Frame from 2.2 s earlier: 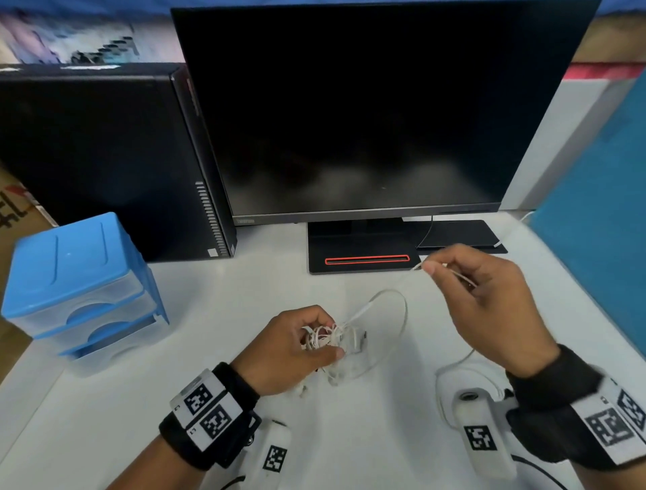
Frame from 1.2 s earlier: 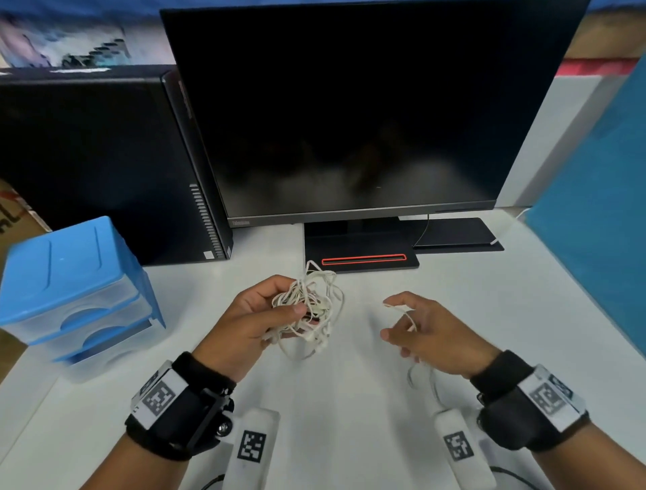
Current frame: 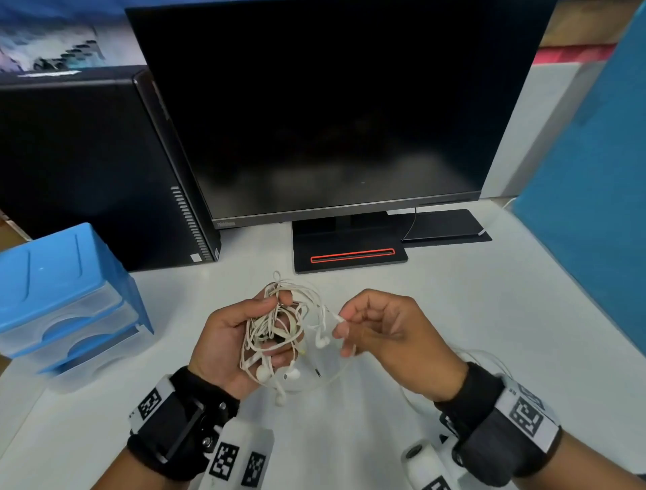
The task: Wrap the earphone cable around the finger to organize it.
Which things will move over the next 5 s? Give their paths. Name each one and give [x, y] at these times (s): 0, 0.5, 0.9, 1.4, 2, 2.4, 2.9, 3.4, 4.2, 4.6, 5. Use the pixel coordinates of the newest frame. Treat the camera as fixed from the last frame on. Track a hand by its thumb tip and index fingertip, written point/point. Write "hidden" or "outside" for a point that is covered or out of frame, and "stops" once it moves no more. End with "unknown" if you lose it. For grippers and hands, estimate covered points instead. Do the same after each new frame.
tangled white earphones: [283, 335] [299, 342] [279, 325] [346, 365] [324, 346] [333, 379] [336, 370] [337, 341] [329, 344] [337, 342] [334, 318]
left hand: [279, 312]/[290, 306] [319, 344]/[311, 338] [288, 329]/[284, 318] [343, 342]/[348, 323] [320, 331]/[313, 335] [334, 332]/[338, 365] [330, 337]/[323, 345] [324, 311]/[327, 335] [311, 326]/[331, 327] [317, 360]/[334, 371] [343, 336]/[319, 343]
right hand: [340, 328]/[341, 327] [363, 294]/[357, 304] [350, 319]/[347, 332] [344, 317]/[335, 325] [366, 284]/[368, 300] [328, 371]/[327, 361] [360, 340]/[357, 352] [356, 312]/[355, 321] [344, 326]/[329, 324] [352, 311]/[343, 328] [362, 293]/[352, 311]

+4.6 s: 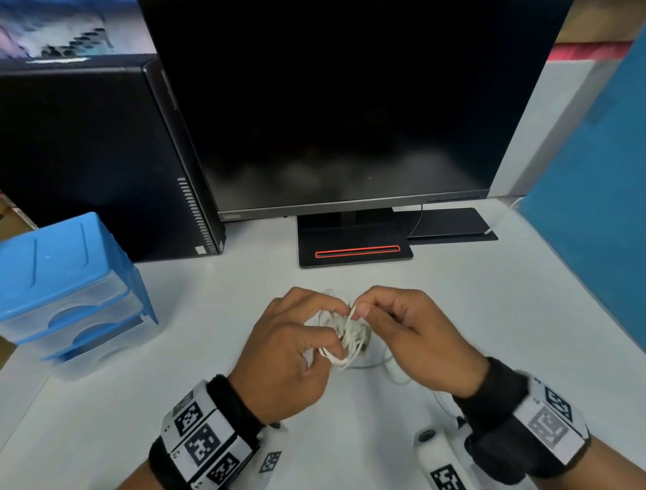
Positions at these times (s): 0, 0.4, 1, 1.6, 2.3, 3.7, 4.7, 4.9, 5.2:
tangled white earphones: [343, 336] [340, 312] [334, 293] [327, 317] [331, 324] [349, 335] [334, 347] [344, 347] [342, 342]
left hand: [322, 354]/[339, 365] [349, 330]/[324, 337] [332, 306]/[332, 297] [328, 320]/[331, 324] [332, 332]/[337, 335] [349, 341]/[341, 300] [315, 299]/[325, 319] [343, 336]/[343, 327] [324, 315]/[325, 316]
right hand: [359, 306]/[349, 323] [369, 287]/[359, 305] [367, 305]/[350, 313] [353, 317]/[336, 325] [347, 327]/[338, 340] [371, 289]/[364, 299] [343, 340]/[336, 330] [345, 323]/[341, 314] [351, 349]/[343, 328]

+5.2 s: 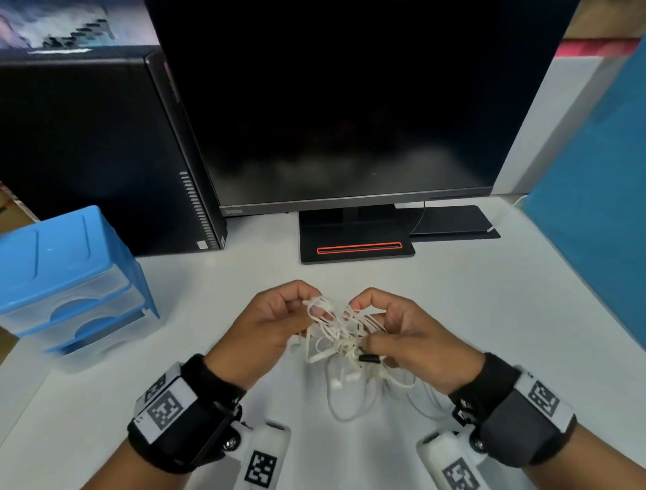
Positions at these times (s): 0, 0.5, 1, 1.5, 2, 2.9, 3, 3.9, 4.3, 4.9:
tangled white earphones: [344, 337] [340, 344] [341, 341] [341, 331] [347, 334] [333, 330] [330, 332] [345, 315] [345, 324] [365, 355]
left hand: [326, 311]/[327, 311] [334, 330]/[341, 324] [342, 329]/[348, 319] [329, 317]/[340, 307] [342, 324]/[339, 314] [332, 324]/[334, 309] [332, 323]/[332, 310] [338, 318]/[343, 309] [345, 331]/[347, 294] [352, 340]/[356, 328]
right hand: [353, 345]/[345, 323] [354, 324]/[345, 314] [347, 351]/[341, 330] [363, 333]/[343, 312] [345, 331]/[350, 334] [351, 344]/[340, 329] [348, 339]/[336, 322] [357, 317]/[355, 316] [364, 314]/[358, 319] [365, 312]/[361, 319]

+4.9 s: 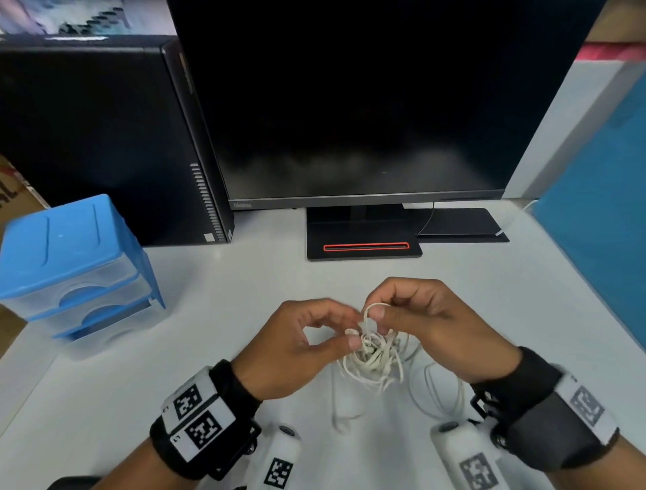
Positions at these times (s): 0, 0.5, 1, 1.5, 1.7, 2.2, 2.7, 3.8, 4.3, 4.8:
tangled white earphones: [371, 354] [362, 354] [342, 335] [347, 339] [353, 340] [338, 347] [346, 341] [339, 325] [342, 345] [339, 321]
left hand: [359, 339]/[363, 326] [352, 339]/[352, 340] [338, 324]/[345, 313] [342, 315]/[354, 314] [352, 322]/[357, 319] [320, 307]/[332, 323] [341, 317]/[345, 323] [353, 318]/[354, 315] [346, 328]/[348, 338] [305, 294]/[285, 290]
right hand: [374, 311]/[369, 318] [369, 318]/[362, 326] [352, 331]/[361, 331] [359, 324]/[357, 324] [363, 335]/[363, 331] [357, 327]/[363, 340] [362, 321]/[361, 334] [356, 340]/[351, 310] [377, 322]/[380, 336] [408, 286]/[410, 296]

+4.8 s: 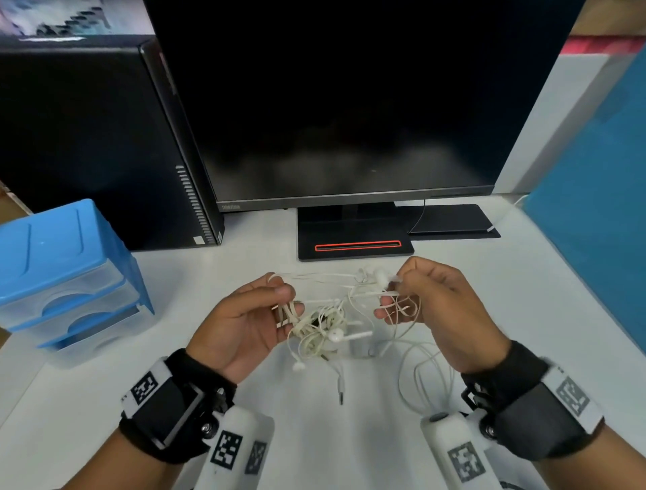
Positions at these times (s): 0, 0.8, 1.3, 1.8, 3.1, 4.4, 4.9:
tangled white earphones: [328, 323] [278, 306] [261, 297] [289, 311] [321, 333] [337, 340] [350, 356]
left hand: [291, 297]/[273, 293] [278, 284]/[275, 295] [252, 272]/[264, 279] [268, 307]/[263, 319] [338, 354]/[327, 331] [328, 319]/[334, 315] [339, 334]/[317, 347]
right hand: [398, 285]/[399, 296] [390, 321]/[402, 328] [402, 296]/[406, 299] [484, 235]/[480, 240] [334, 337]/[334, 335] [358, 328]/[354, 306] [350, 324]/[372, 338]

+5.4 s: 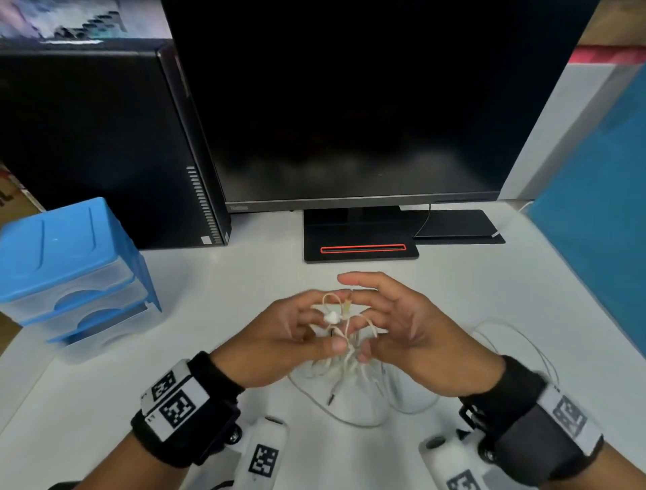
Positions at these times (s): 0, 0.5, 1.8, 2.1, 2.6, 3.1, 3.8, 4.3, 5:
tangled white earphones: [340, 349] [313, 346] [290, 300] [341, 329] [354, 331] [327, 375] [335, 368] [326, 356] [321, 357]
left hand: [347, 342]/[347, 312] [322, 307]/[326, 307] [272, 318]/[241, 319] [323, 339]/[318, 280] [363, 335]/[363, 327] [348, 352]/[336, 349] [338, 350]/[320, 354] [334, 316]/[335, 324] [323, 302]/[327, 310]
right hand: [362, 348]/[337, 285] [340, 356]/[347, 268] [575, 173]/[568, 188] [479, 214]/[476, 226] [479, 259]/[475, 265] [358, 329]/[349, 337] [369, 312]/[373, 315] [384, 287]/[379, 285] [350, 342]/[350, 353]

